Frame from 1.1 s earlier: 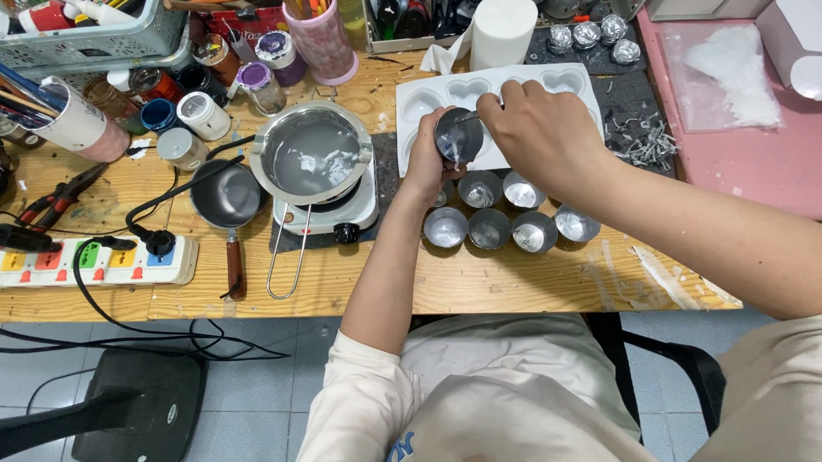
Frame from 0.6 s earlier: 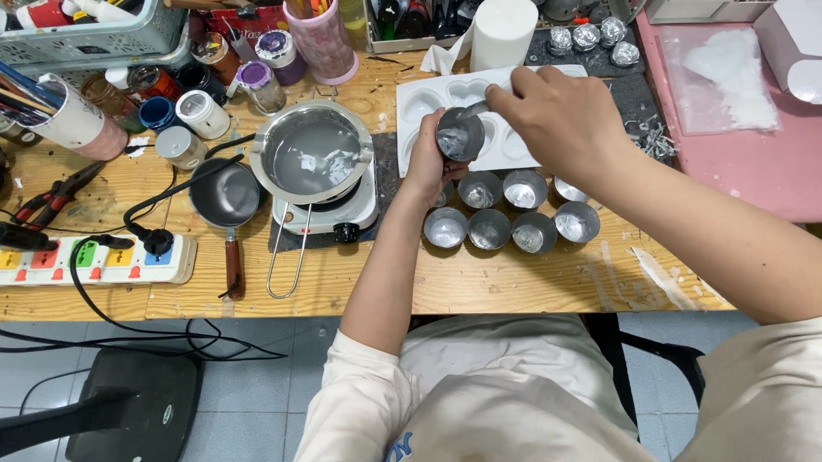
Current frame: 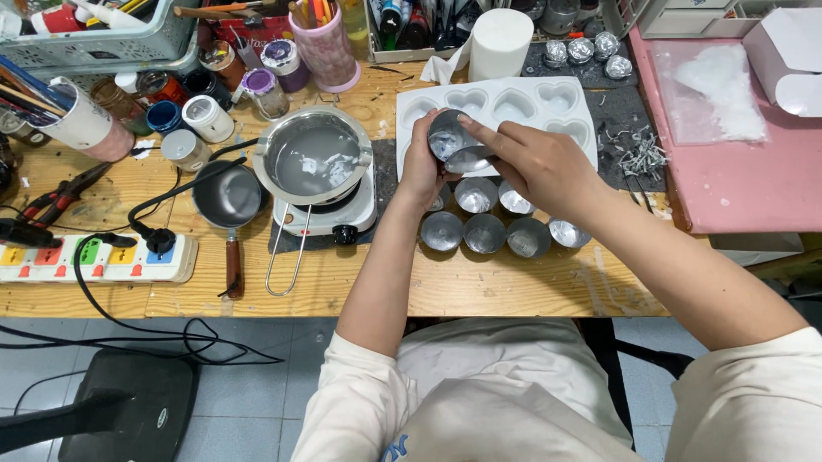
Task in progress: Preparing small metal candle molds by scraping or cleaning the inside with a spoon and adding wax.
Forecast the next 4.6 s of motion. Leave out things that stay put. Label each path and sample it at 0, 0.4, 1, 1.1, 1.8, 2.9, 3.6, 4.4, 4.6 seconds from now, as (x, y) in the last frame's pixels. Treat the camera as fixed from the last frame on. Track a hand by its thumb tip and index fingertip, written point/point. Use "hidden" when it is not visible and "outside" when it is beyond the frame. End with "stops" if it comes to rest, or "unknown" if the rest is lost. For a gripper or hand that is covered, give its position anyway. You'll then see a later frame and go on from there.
small round metal candle mold: (452, 136) (435, 148) (335, 179) (304, 159) (280, 127) (404, 125) (509, 151) (503, 163) (500, 161)
metal spoon: (473, 159) (462, 184) (412, 211) (393, 206) hidden (438, 141) (480, 149) (521, 156) (515, 159)
left hand: (429, 112)/(459, 118) (405, 118)/(443, 127) (285, 141)/(328, 154) (243, 125)/(286, 136) (267, 99)/(286, 100) (426, 93)/(415, 106) (529, 151)/(528, 139) (485, 134)/(509, 148) (491, 137)/(510, 147)
right hand: (498, 163)/(463, 117) (487, 178)/(447, 151) (440, 190)/(390, 179) (417, 182)/(369, 171) (309, 130)/(307, 118) (468, 130)/(436, 104) (542, 168)/(529, 134) (540, 161)/(539, 141) (529, 169)/(525, 151)

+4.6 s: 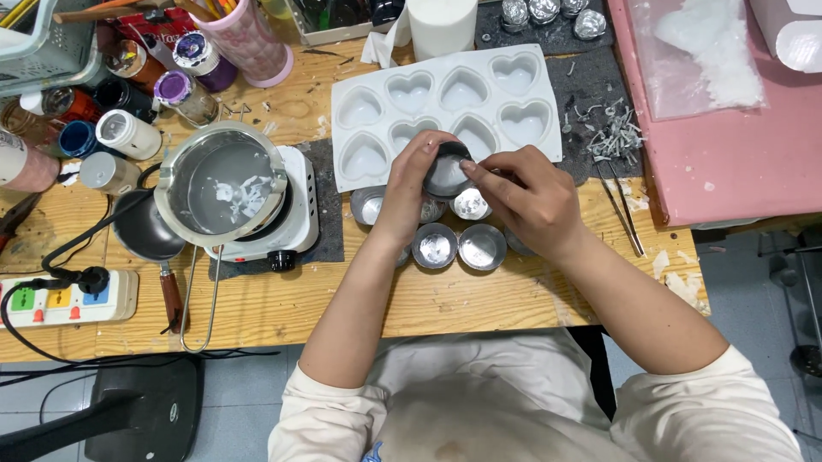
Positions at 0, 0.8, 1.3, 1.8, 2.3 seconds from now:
left hand: (430, 143)/(458, 149) (416, 145)/(443, 143) (416, 148)/(441, 143) (420, 151)/(443, 142) (404, 138)/(439, 138)
right hand: (476, 179)/(465, 164) (472, 188)/(456, 171) (476, 192)/(457, 174) (474, 202)/(454, 185) (485, 191)/(465, 178)

